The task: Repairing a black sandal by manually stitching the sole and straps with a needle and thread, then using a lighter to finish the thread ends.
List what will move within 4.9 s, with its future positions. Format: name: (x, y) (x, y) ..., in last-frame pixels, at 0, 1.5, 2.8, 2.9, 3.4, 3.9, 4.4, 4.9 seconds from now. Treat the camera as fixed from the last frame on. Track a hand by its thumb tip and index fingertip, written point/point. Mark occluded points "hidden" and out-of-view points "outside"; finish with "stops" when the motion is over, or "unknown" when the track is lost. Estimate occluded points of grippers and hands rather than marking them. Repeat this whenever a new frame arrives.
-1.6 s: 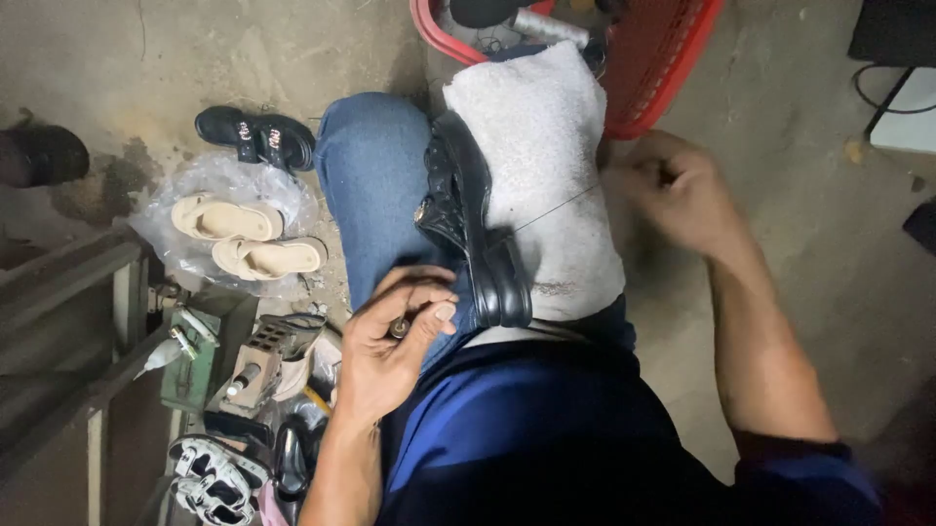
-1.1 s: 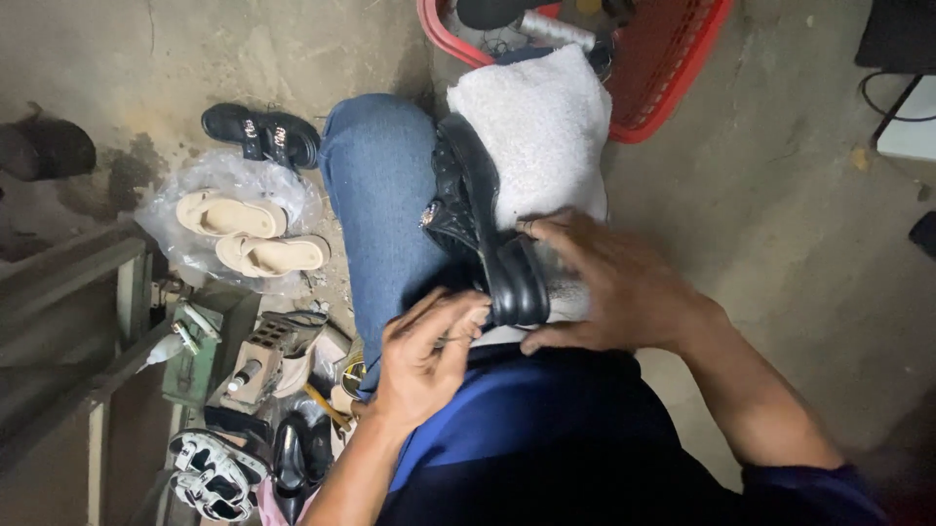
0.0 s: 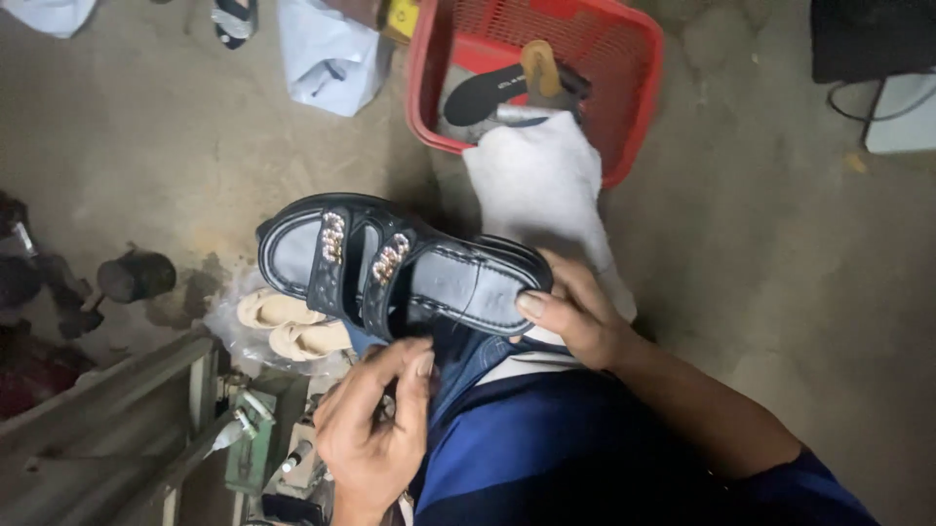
black sandal with jeweled straps: (402, 270) (419, 247) (504, 247) (498, 249) (480, 264) (483, 258) (481, 265) (454, 286)
stitching awl: (389, 394) (474, 302) (506, 297) (498, 297) (476, 295) (472, 308) (467, 321) hidden
left hand: (421, 360)/(421, 345) (458, 349)/(459, 314) (491, 339)/(497, 301) (480, 344)/(484, 308) (455, 340)/(470, 301) (476, 310)/(482, 272) (471, 295)/(484, 284) (428, 345)/(437, 326)
right hand: (520, 298)/(493, 287) (507, 306)/(490, 247) (533, 307)/(553, 260) (518, 321)/(544, 266) (495, 339)/(520, 276) (493, 333)/(522, 266) (500, 333)/(527, 287) (630, 197)/(636, 208)

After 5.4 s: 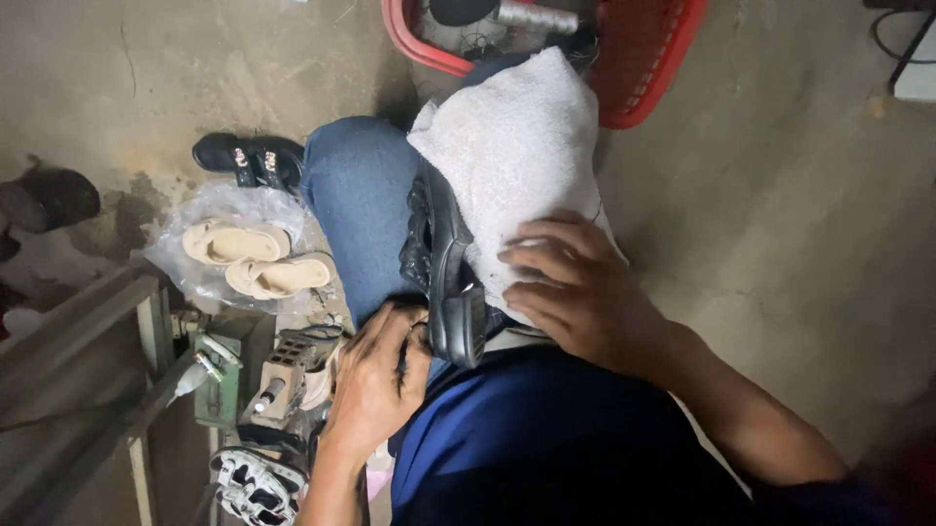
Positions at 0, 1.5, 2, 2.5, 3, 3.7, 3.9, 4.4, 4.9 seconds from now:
black sandal with jeweled straps: (442, 263) (449, 265) (455, 270) (462, 244) (462, 244) (501, 223) (506, 221) stops
stitching awl: hidden (391, 325) (378, 333) (369, 351) (364, 351) (421, 310) (450, 297) (479, 301) (487, 303)
black thread: (494, 270) hidden hidden hidden (505, 294) hidden hidden hidden hidden
left hand: (416, 333)/(429, 319) (424, 331)/(394, 325) (418, 329)/(385, 341) (399, 345)/(367, 370) (407, 335)/(396, 330) (460, 285)/(461, 253) (499, 272)/(510, 268) (509, 266)/(507, 282) (520, 280)/(524, 283)
right hand: (506, 297)/(513, 300) (503, 263)/(463, 243) (514, 257)/(453, 244) (551, 265)/(516, 275) (556, 357)/(543, 310) (541, 307)/(538, 204) (550, 308)/(548, 203) (556, 305)/(558, 194) (562, 306)/(558, 199)

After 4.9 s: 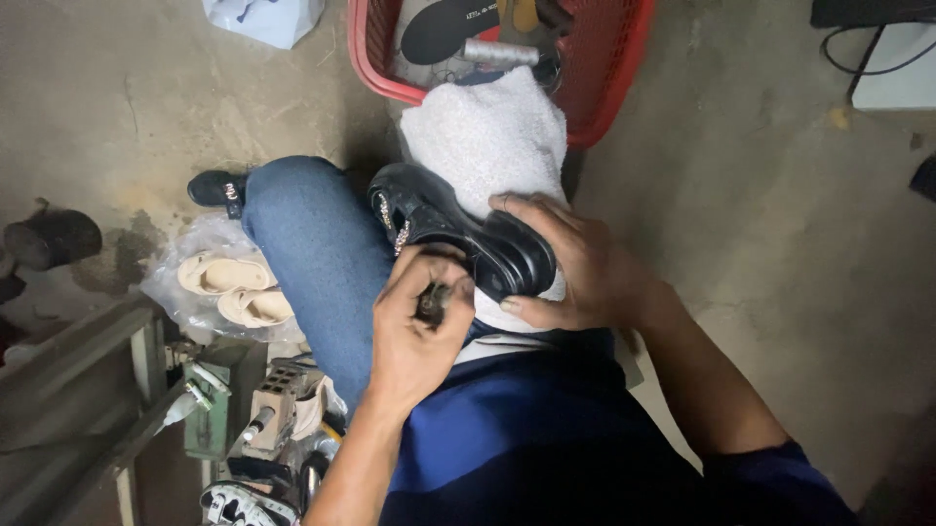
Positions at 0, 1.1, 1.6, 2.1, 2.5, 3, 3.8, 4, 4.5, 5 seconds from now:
black sandal with jeweled straps: (462, 229) (464, 234) (464, 242) (460, 255) (465, 250) (476, 234) (463, 214) (417, 251) (402, 281) (407, 265)
stitching awl: (433, 300) (441, 319) (414, 334) (389, 348) (402, 338) (425, 336) hidden hidden hidden hidden
left hand: (464, 277)/(467, 279) (482, 302)/(484, 298) (459, 323)/(461, 323) (434, 335)/(443, 333) (447, 329)/(447, 329) (471, 320)/(471, 324) (352, 353)/(386, 352) (243, 335)/(243, 286) (275, 338)/(272, 277) (299, 320)/(271, 259)
right hand: (506, 301)/(496, 201) (582, 175)/(580, 179) (525, 252)/(500, 226) (531, 252)/(493, 228) (664, 233)/(652, 271) (525, 308)/(541, 269) (587, 257)/(573, 241) (556, 237)/(521, 203) (523, 253)/(485, 217) (530, 237)/(501, 173)

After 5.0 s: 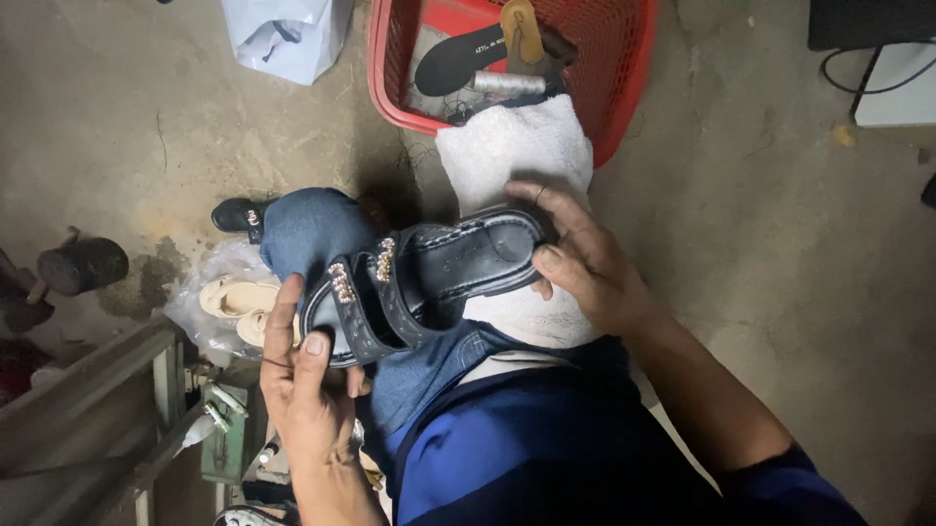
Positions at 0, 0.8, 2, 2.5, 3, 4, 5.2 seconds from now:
black sandal with jeweled straps: (421, 285) (439, 282) (449, 277) (447, 277) (519, 234) (438, 280) (548, 245)
stitching awl: hidden (306, 364) (324, 321) (324, 345) (292, 398) hidden hidden
white lighter with red top: (216, 416) (216, 416) (216, 416) (216, 416) (216, 416) (209, 409) (570, 296)
left hand: (321, 336)/(294, 280) (352, 342)/(311, 285) (348, 316)/(348, 259) (358, 316)/(339, 280) (290, 381)/(291, 369) (221, 384)/(202, 399) (545, 298)/(552, 328)
right hand: (539, 254)/(509, 195) (553, 260)/(534, 178) (542, 237)/(540, 235) (550, 281)/(548, 263) (596, 238)/(604, 234) (525, 285)/(526, 285) (585, 316)/(581, 307)

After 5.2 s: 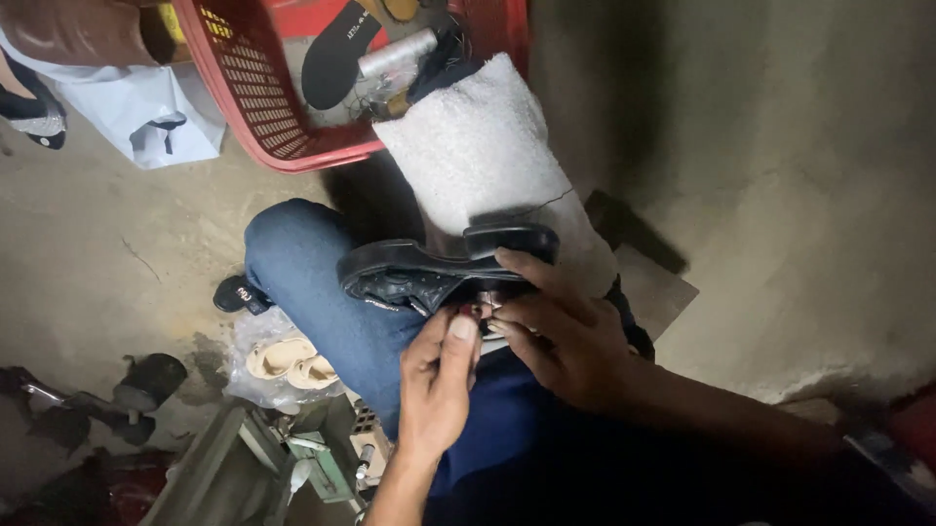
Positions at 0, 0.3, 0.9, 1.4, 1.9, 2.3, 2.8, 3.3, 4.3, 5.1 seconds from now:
black sandal with jeweled straps: (443, 267) (467, 271) (501, 275) (482, 267) (470, 274) (497, 178) (472, 164) (475, 172) (524, 249) (498, 221)
stitching awl: hidden hidden hidden hidden hidden (478, 375) (433, 347) (421, 342) (387, 353) (407, 304)
white lighter with red top: (480, 314) (496, 314) (516, 311) (507, 306) (501, 300) (485, 341) (435, 331) (429, 328) (399, 340) (454, 266)
black thread: (538, 205) (538, 205) (538, 205) (538, 205) (538, 205) (538, 205) (538, 205) (525, 233) (496, 294) hidden
left hand: (462, 320)/(489, 338) (486, 295)/(491, 344) (506, 285)/(511, 334) (501, 287)/(509, 335) (499, 311)/(522, 305) (530, 347)/(507, 278) (479, 312)/(428, 260) (460, 315)/(422, 264) (449, 330)/(437, 269) (478, 259)/(478, 255)
right hand: (506, 323)/(500, 314) (525, 331)/(517, 328) (543, 339)/(535, 332) (530, 333)/(530, 335) (494, 291)/(523, 219) (563, 284)/(614, 227) (523, 296)/(505, 276) (491, 280)/(486, 243) (510, 348)/(502, 322) (513, 288)/(507, 281)

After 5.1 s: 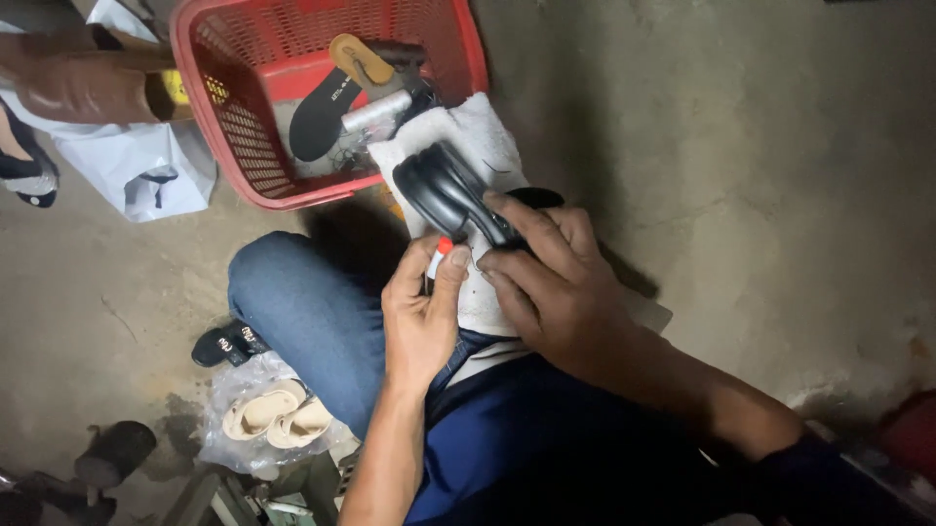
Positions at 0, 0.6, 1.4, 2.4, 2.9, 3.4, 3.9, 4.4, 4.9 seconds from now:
black sandal with jeweled straps: (475, 207) (476, 204) (492, 192) (497, 187) (502, 184) (499, 184) (503, 185) (494, 188) (492, 191)
stitching awl: (396, 299) (407, 271) (427, 253) (414, 261) (422, 260) (378, 234) hidden hidden hidden
white lighter with red top: (439, 257) (450, 253) (477, 239) (461, 244) (419, 242) (371, 244) (296, 274) (234, 296) (233, 301)
left hand: (460, 254)/(461, 253) (432, 241)/(469, 266) (455, 234)/(495, 245) (443, 232)/(487, 236) (458, 224)/(435, 241) (406, 223)/(406, 217) (322, 256)/(320, 251) (252, 280)/(268, 292) (252, 285)/(266, 307)
right hand: (493, 266)/(487, 262) (500, 268)/(491, 268) (512, 259)/(502, 257) (527, 258)/(523, 253) (538, 245)/(529, 251) (537, 245)/(528, 249) (541, 247)/(534, 242) (529, 254)/(524, 249) (523, 256)/(521, 254)

